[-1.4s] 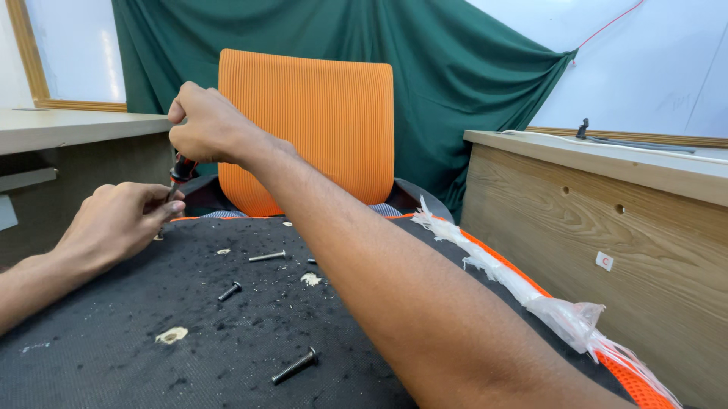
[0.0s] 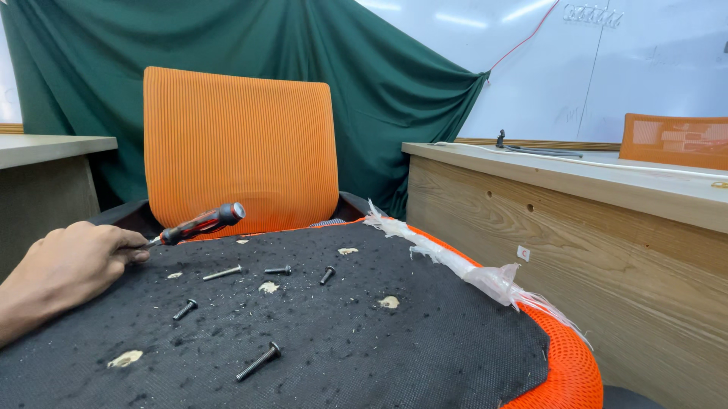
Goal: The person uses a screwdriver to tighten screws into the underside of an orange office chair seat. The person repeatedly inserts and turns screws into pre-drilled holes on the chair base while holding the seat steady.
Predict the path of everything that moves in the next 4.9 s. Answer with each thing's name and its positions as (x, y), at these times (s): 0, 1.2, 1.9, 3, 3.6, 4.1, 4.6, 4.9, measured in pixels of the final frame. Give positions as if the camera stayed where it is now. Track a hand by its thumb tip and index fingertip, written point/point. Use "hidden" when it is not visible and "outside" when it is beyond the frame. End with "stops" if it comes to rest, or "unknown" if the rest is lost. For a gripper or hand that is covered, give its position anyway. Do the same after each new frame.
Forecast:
red and black screwdriver: (199, 225) (204, 218) (250, 188) (149, 192) (133, 185) (130, 174) (112, 173) (116, 174)
left hand: (132, 260)/(139, 250) (148, 244)/(153, 238) (181, 232)/(173, 233) outside/(66, 238) (61, 251)/(76, 240) (91, 248)/(87, 241) stops

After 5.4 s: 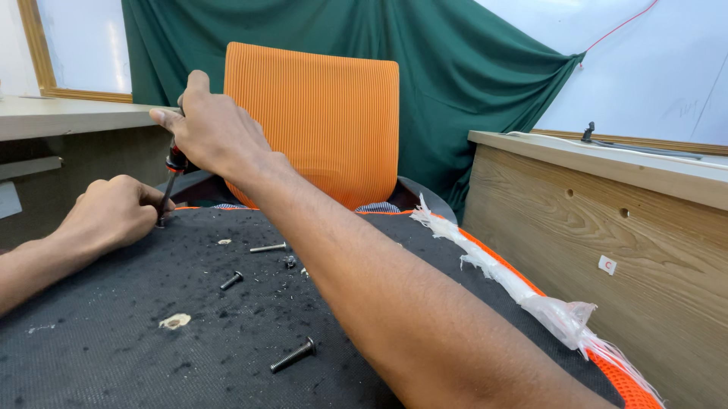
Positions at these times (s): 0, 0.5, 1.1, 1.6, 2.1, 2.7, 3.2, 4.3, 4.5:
left hand: (142, 217)/(166, 211) (143, 214)/(163, 208) (145, 211)/(162, 214) (150, 211)/(164, 213) (160, 210)/(164, 208) (168, 206)/(163, 202) (173, 204)/(161, 205) (179, 201)/(170, 196) (178, 200)/(164, 201)
right hand: (166, 115)/(196, 107) (156, 113)/(183, 107) (169, 124)/(181, 100) (167, 110)/(181, 101) (166, 117)/(193, 93) (169, 107)/(207, 103) (170, 113)/(194, 97) (176, 110)/(209, 95) (173, 110)/(201, 93)

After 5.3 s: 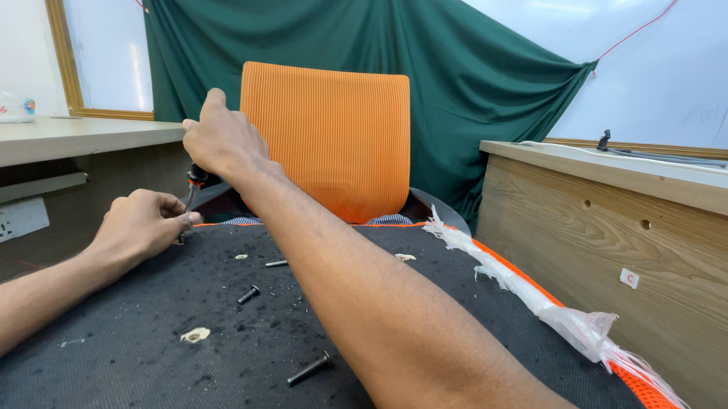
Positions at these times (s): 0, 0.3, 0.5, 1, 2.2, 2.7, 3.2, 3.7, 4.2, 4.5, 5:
left hand: (194, 219)/(184, 219) (164, 222)/(182, 221) (155, 221)/(178, 219) (122, 172)/(169, 214) (180, 223)/(178, 220) (176, 220)/(170, 219) (176, 219)/(169, 220) (177, 222)/(172, 218) (180, 225)/(181, 224) (194, 213)/(184, 219) (197, 203)/(192, 223)
right hand: (189, 124)/(215, 112) (198, 132)/(228, 115) (195, 132)/(219, 111) (183, 113)/(202, 116) (192, 125)/(209, 110) (175, 117)/(201, 106) (171, 117)/(207, 102) (175, 121)/(206, 104) (181, 115)/(196, 112) (190, 125)/(205, 113) (186, 117)/(216, 117)

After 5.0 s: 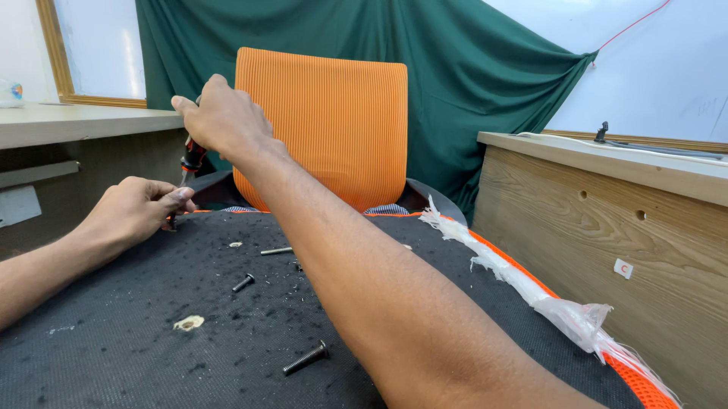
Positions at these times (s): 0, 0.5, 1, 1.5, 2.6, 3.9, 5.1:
red and black screwdriver: (192, 157) (198, 158) (207, 152) (205, 152) (189, 151) (186, 161) (197, 160)
left hand: (192, 192)/(187, 212) (182, 194)/(190, 204) (183, 212)/(180, 208) (160, 206)/(161, 199) (187, 210)/(179, 206) (192, 201)/(177, 204) (196, 204)/(178, 196)
right hand: (179, 102)/(211, 104) (205, 114)/(203, 117) (216, 115)/(217, 97) (200, 117)/(213, 98) (172, 112)/(196, 94) (166, 111)/(207, 89) (193, 105)/(217, 99)

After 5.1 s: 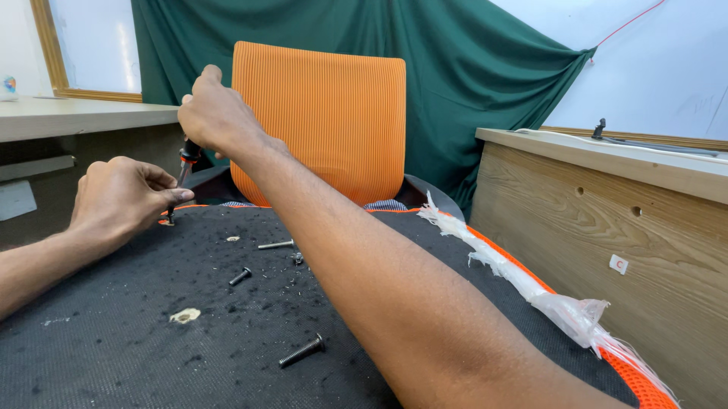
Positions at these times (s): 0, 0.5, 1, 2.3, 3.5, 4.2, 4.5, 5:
left hand: (190, 199)/(172, 190) (184, 195)/(178, 189) (188, 193)/(178, 187) (180, 187)/(179, 178) (184, 193)/(173, 179) (181, 188)/(172, 175) (184, 190)/(174, 177) (180, 186)/(173, 173)
right hand: (186, 98)/(210, 91) (198, 107)/(210, 97) (187, 107)/(193, 86) (171, 90)/(200, 96) (176, 96)/(204, 97) (170, 88)/(203, 91) (176, 100)/(205, 97) (184, 111)/(207, 102)

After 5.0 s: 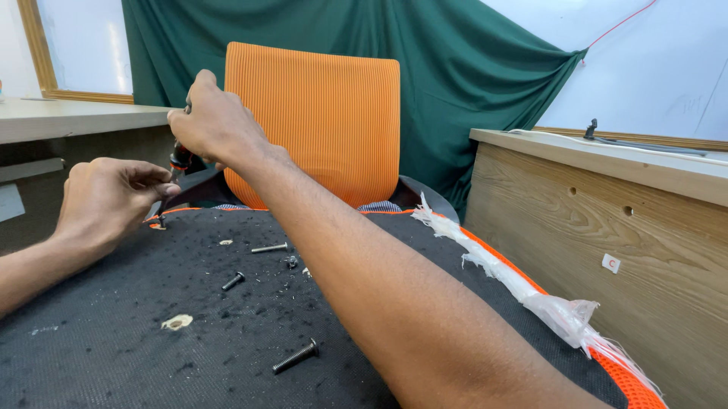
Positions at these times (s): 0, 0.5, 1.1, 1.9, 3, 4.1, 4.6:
left hand: (172, 189)/(165, 176) (175, 190)/(178, 177) (178, 193)/(175, 182) (187, 197)/(169, 186) (186, 199)/(159, 198) (181, 192)/(175, 181) (179, 191)/(175, 178)
right hand: (176, 114)/(200, 105) (181, 116)/(204, 109) (181, 119)/(205, 113) (175, 114)/(207, 103) (181, 111)/(210, 108) (182, 117)/(206, 113) (196, 108)/(215, 99)

